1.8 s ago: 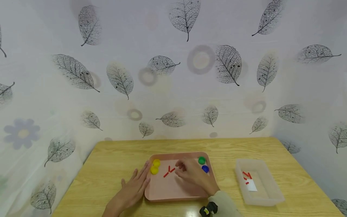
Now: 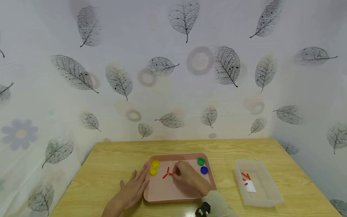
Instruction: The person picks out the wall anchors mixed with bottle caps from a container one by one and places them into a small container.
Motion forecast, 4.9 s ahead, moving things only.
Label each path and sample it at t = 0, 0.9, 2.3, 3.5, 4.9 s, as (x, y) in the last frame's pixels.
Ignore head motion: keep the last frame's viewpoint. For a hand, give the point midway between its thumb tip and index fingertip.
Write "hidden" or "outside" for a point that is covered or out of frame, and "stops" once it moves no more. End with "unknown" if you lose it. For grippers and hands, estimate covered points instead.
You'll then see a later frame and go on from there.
red wall anchor: (170, 174) (176, 174) (192, 174) (214, 170) (245, 164)
right hand: (173, 176) (177, 176) (195, 177) (216, 173) (247, 167)

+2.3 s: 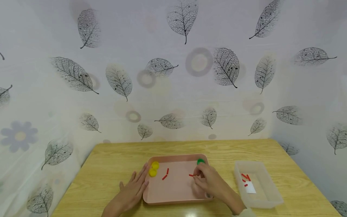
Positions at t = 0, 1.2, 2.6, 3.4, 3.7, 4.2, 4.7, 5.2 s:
red wall anchor: (191, 175) (213, 171) (245, 165) hidden hidden hidden hidden hidden
right hand: (194, 178) (215, 174) (247, 168) (247, 170) (248, 170) (241, 168) (229, 171) (219, 172)

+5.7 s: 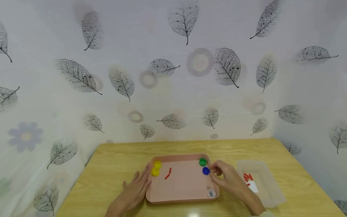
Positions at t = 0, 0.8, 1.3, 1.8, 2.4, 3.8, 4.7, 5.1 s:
right hand: (210, 173) (191, 170) (181, 170) (174, 170) (171, 171) (170, 173) (169, 174) (172, 176)

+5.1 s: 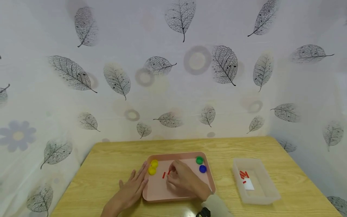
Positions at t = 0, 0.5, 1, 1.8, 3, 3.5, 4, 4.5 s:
red wall anchor: (169, 172) (173, 173) (177, 174) (188, 175) (209, 166) (219, 163) (230, 161) (240, 161)
right hand: (169, 175) (173, 175) (178, 176) (188, 177) (209, 169) (219, 165) (231, 163) (240, 163)

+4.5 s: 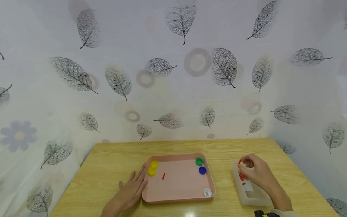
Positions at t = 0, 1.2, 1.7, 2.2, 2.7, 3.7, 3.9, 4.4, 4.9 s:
right hand: (239, 164) (243, 166) (238, 164) (228, 165) (219, 169) (196, 179) (193, 179) (182, 177) (172, 177)

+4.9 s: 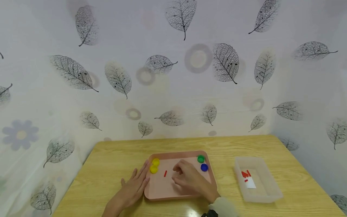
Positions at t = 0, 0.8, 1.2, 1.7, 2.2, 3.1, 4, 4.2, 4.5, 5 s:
red wall anchor: (165, 174) (165, 174) (166, 172) (166, 174) (167, 175) (182, 175) (200, 172) (206, 169) (214, 165) (224, 161)
right hand: (173, 175) (166, 175) (165, 176) (165, 177) (165, 178) (181, 178) (201, 174) (206, 171) (214, 168) (224, 164)

